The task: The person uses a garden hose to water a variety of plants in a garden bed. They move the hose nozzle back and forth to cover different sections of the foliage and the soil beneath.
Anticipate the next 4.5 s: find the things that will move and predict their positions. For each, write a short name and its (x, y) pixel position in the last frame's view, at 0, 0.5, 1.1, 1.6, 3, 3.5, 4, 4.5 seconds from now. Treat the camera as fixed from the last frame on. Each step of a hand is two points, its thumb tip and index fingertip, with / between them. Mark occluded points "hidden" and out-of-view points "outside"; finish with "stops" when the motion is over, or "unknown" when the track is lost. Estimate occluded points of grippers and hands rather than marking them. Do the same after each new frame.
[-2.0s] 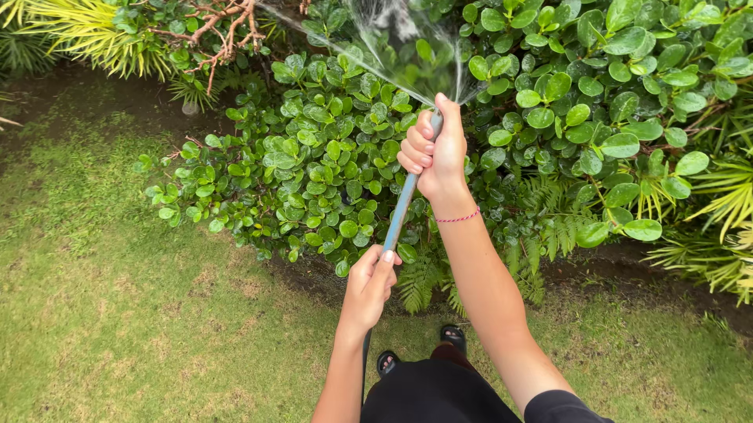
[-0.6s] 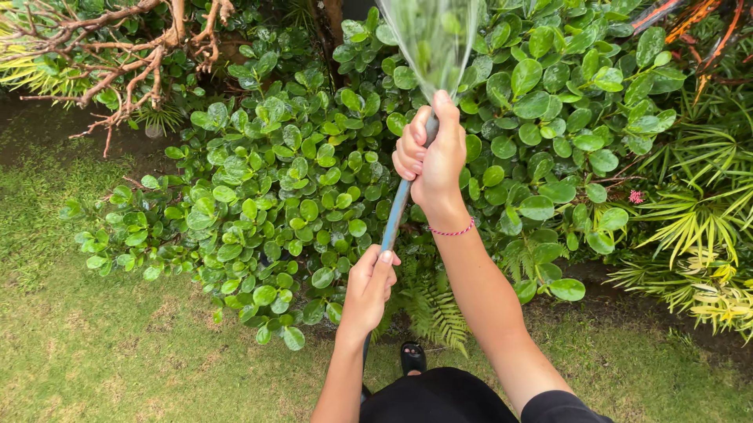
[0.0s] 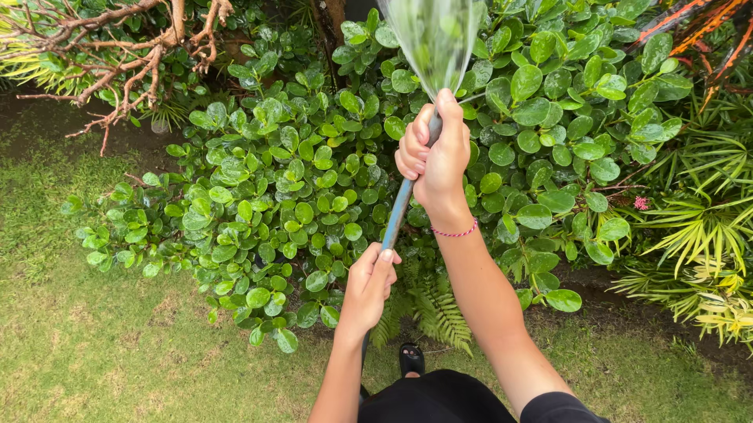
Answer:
blue-gray garden hose: (398, 211) (394, 213) (371, 223) (349, 242) (329, 279) (330, 280) (317, 274) (303, 263)
left hand: (389, 253)/(396, 266) (385, 255)/(393, 267) (364, 267)/(374, 277) (344, 288)/(356, 297) (319, 323)/(330, 331) (321, 325)/(333, 332) (310, 318)/(323, 326) (300, 315)/(317, 319)
right hand: (453, 90)/(430, 139) (447, 89)/(428, 138) (411, 92)/(401, 142) (388, 107)/(382, 159) (382, 158)/(368, 204) (375, 157)/(367, 204) (361, 145)/(351, 192) (308, 131)/(317, 174)

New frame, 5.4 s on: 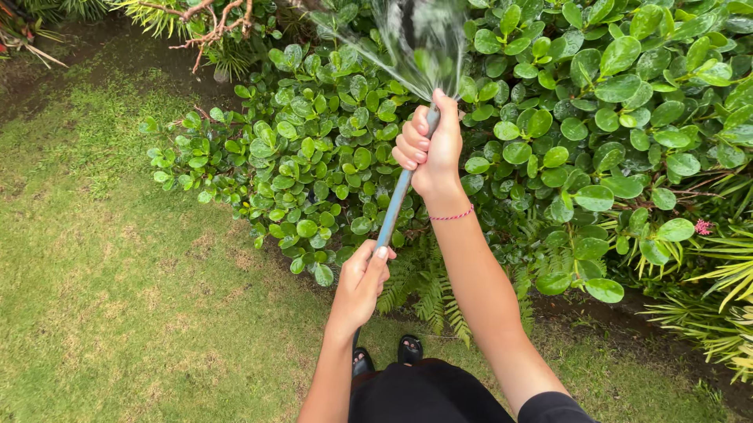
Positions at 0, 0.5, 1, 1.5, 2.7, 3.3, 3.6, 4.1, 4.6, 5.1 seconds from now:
blue-gray garden hose: (393, 208) (406, 209) (403, 216) (367, 222) (263, 254) (244, 256) (237, 257) (235, 256) (252, 248) (265, 226)
left hand: (384, 250)/(393, 261) (397, 253)/(405, 261) (396, 259)/(405, 264) (363, 268)/(373, 273) (255, 291)/(269, 302) (236, 297)/(250, 304) (227, 296)/(242, 305) (227, 292)/(241, 303) (244, 286)/(257, 295) (259, 261)/(271, 271)
right hand: (442, 88)/(430, 131) (453, 84)/(442, 129) (450, 82)/(440, 132) (399, 90)/(396, 139) (296, 158)/(291, 188) (272, 162)/(268, 193) (263, 169)/(262, 197) (260, 163)/(262, 194) (277, 156)/(276, 186) (295, 135)/(293, 163)

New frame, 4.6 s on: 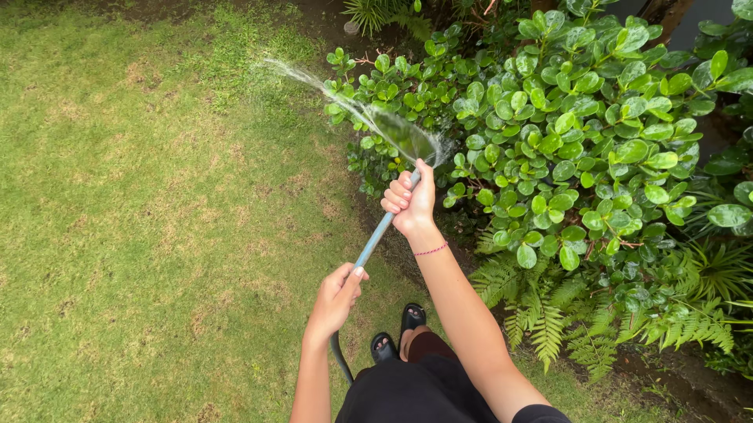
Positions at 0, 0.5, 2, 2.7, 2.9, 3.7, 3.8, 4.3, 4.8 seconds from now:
blue-gray garden hose: (374, 239) (393, 223) (400, 185) (394, 156) (393, 151) (392, 152) (392, 150) (392, 154) (390, 163)
left hand: (360, 271)/(365, 281) (379, 254)/(384, 265) (385, 210)/(388, 224) (374, 174)/(375, 189) (372, 168)/(373, 183) (373, 170)/(372, 184) (373, 169)/(373, 184) (374, 171)/(372, 186) (370, 178)/(369, 193)
right hand: (422, 160)/(413, 188) (446, 145)/(435, 172) (457, 122)/(442, 144) (463, 108)/(443, 127) (466, 108)/(444, 125) (461, 107)/(441, 125) (461, 103)/(439, 121) (459, 107)/(439, 124) (455, 118)/(438, 135)

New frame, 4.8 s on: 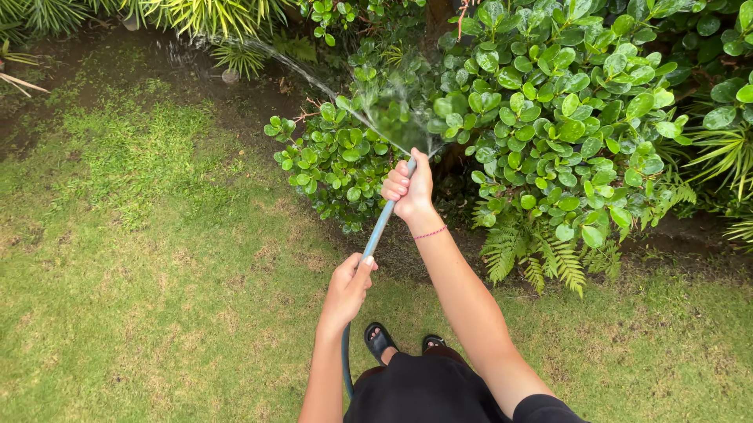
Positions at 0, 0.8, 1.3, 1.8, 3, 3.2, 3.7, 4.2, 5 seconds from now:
blue-gray garden hose: (378, 229) (382, 251) (394, 271) (419, 284) (390, 311) (378, 309) (351, 303) (346, 297) (388, 288)
left hand: (369, 259)/(374, 272) (374, 282)/(378, 294) (387, 300)/(389, 312) (414, 314)/(412, 323) (391, 344)/(389, 357) (375, 343)/(376, 349) (340, 334)/(345, 346) (332, 326)/(337, 341) (375, 310)/(373, 324)
right hand: (416, 146)/(410, 174) (418, 165)/(413, 196) (431, 196)/(425, 223) (456, 212)/(449, 236) (409, 234)/(410, 258) (403, 233)/(400, 256) (380, 233)/(375, 256) (378, 231)/(373, 252) (434, 228)/(422, 248)

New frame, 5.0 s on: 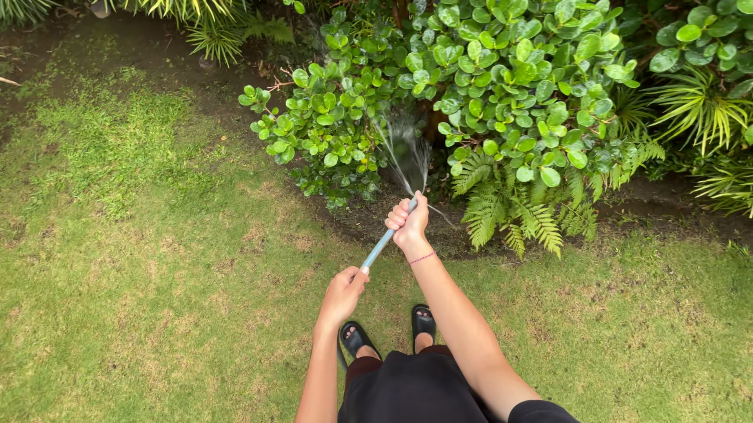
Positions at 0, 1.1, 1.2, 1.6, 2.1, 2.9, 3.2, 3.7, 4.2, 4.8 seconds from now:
blue-gray garden hose: (378, 249) (385, 250) (385, 250) (383, 247) (379, 238) (360, 228) (347, 238) (332, 249) (333, 247) (362, 242)
left hand: (365, 269)/(365, 284) (376, 269)/(374, 281) (376, 269)/(374, 280) (374, 266)/(372, 277) (369, 260)/(369, 272) (351, 251)/(354, 264) (337, 263)/(340, 276) (320, 275)/(327, 284) (320, 272)/(325, 281) (349, 261)/(351, 273)
right hand: (420, 191)/(410, 210) (418, 202)/(414, 217) (415, 202)/(411, 216) (419, 196)/(412, 213) (420, 175)/(410, 198) (404, 157)/(391, 182) (384, 171)/(375, 194) (361, 186)/(357, 207) (364, 185)/(359, 206) (406, 186)/(395, 204)

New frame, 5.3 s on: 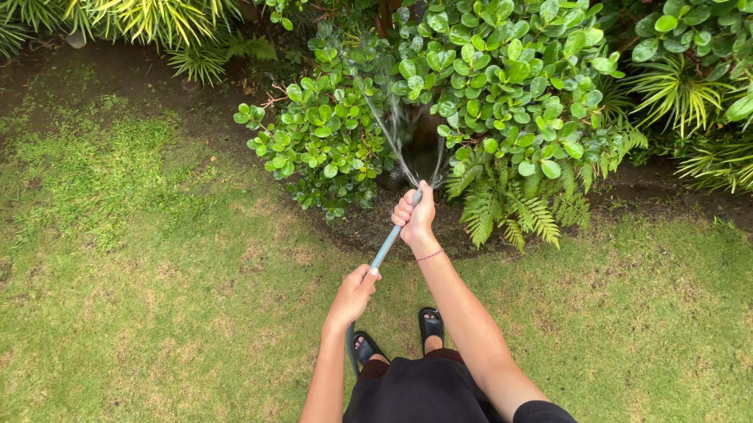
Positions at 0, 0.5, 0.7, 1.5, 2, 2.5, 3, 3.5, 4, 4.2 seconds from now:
blue-gray garden hose: (386, 246) (391, 242) (391, 241) (376, 250) (350, 244) (336, 246) (327, 266) (350, 260) (370, 233) (371, 233)
left hand: (375, 270)/(378, 281) (383, 265)/(385, 275) (383, 265)/(384, 276) (365, 272)/(367, 282) (344, 267)/(346, 283) (332, 267)/(331, 292) (321, 286)/(321, 312) (343, 278)/(339, 305) (365, 254)/(364, 279) (368, 252)/(366, 279)
right hand: (425, 182)/(413, 203) (429, 176)/(418, 197) (427, 179)/(418, 199) (414, 192)/(405, 210) (379, 171)/(372, 196) (366, 176)/(356, 200) (343, 204)/(344, 224) (377, 200)/(371, 219) (389, 160)/(386, 188) (391, 159)/(386, 187)

